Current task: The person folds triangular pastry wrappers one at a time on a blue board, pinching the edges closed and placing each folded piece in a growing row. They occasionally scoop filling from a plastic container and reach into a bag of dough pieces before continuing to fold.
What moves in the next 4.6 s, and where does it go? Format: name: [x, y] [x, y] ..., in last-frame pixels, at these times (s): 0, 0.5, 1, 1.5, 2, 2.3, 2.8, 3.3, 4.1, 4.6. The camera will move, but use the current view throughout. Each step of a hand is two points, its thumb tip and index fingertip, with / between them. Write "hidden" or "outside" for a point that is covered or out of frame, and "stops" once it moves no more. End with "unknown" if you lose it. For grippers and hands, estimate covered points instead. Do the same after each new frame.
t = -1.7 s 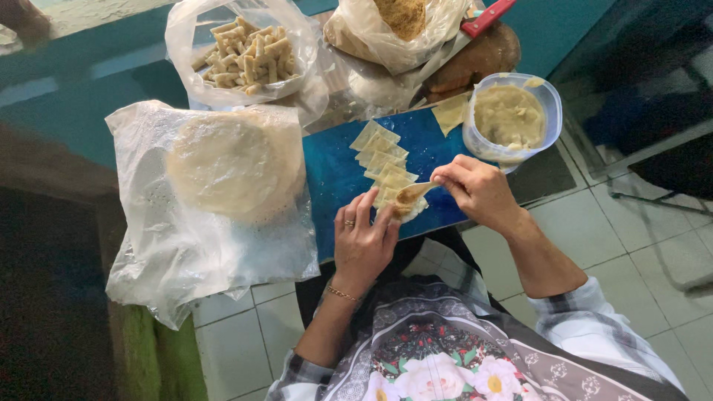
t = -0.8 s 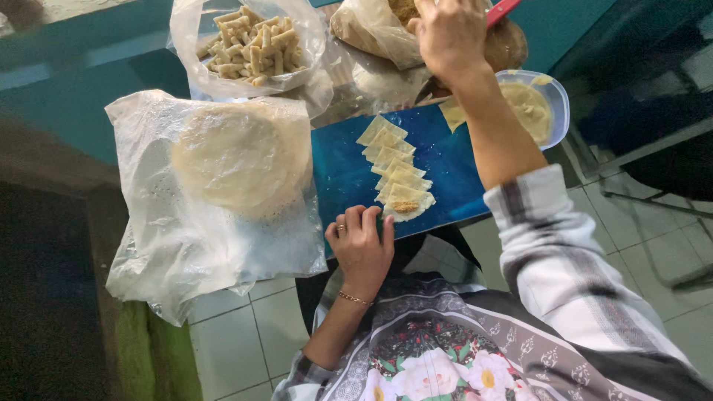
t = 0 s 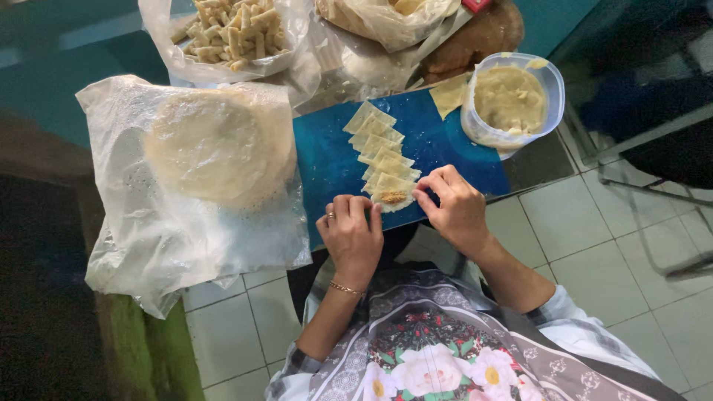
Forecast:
left hand: [379, 204]/[368, 206] [380, 204]/[371, 206] [389, 209]/[386, 202] [390, 220]/[394, 207] [387, 213]/[387, 211] [388, 216]/[389, 210] [392, 218]/[390, 214] [390, 216]/[388, 215] [394, 229]/[396, 220] [398, 227]/[392, 215]
right hand: [413, 191]/[422, 186] [413, 194]/[420, 190] [408, 204]/[408, 191] [405, 224]/[400, 202] [399, 217]/[401, 211] [402, 220]/[400, 212] [403, 218]/[401, 211] [401, 216]/[406, 209] [399, 218]/[405, 215] [406, 221]/[409, 215]

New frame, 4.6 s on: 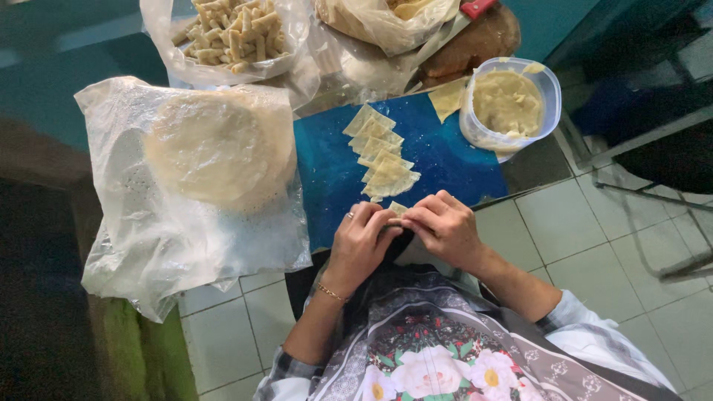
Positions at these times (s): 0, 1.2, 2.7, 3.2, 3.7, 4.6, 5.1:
small pale plastic spoon: hidden hidden hidden hidden [411, 9] [404, 169] [416, 146]
thin pastry wrapper: [397, 214] [378, 201] hidden hidden hidden hidden hidden
left hand: [397, 230]/[391, 218] [381, 205]/[373, 199] [395, 209]/[385, 193] [390, 209]/[381, 197] [386, 207]/[377, 198] [389, 199]/[391, 177] [370, 199]/[367, 187]
right hand: [405, 223]/[408, 218] [389, 204]/[378, 188] unknown

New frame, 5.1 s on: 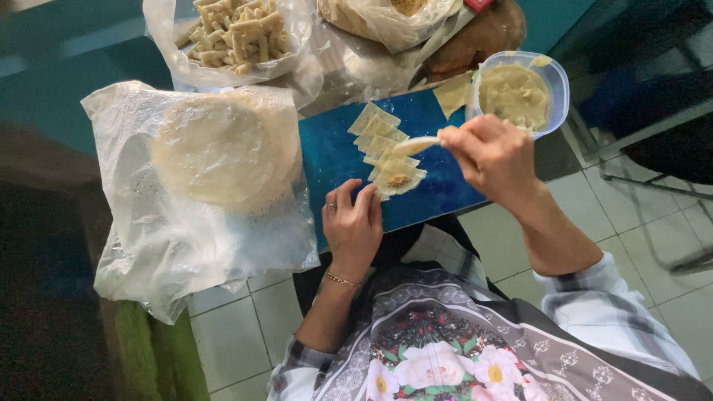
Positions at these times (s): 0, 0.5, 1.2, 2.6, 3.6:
small pale plastic spoon: [421, 144] [414, 87] [405, 9] hidden hidden
left hand: [376, 197]/[372, 186] [385, 194]/[373, 190] [392, 192]/[383, 181] [390, 187]/[386, 180] [386, 189]/[389, 182]
right hand: [448, 142]/[443, 138] [419, 18]/[411, 5] [418, 176]/[425, 165] [407, 188]/[405, 175] [402, 198]/[398, 182]

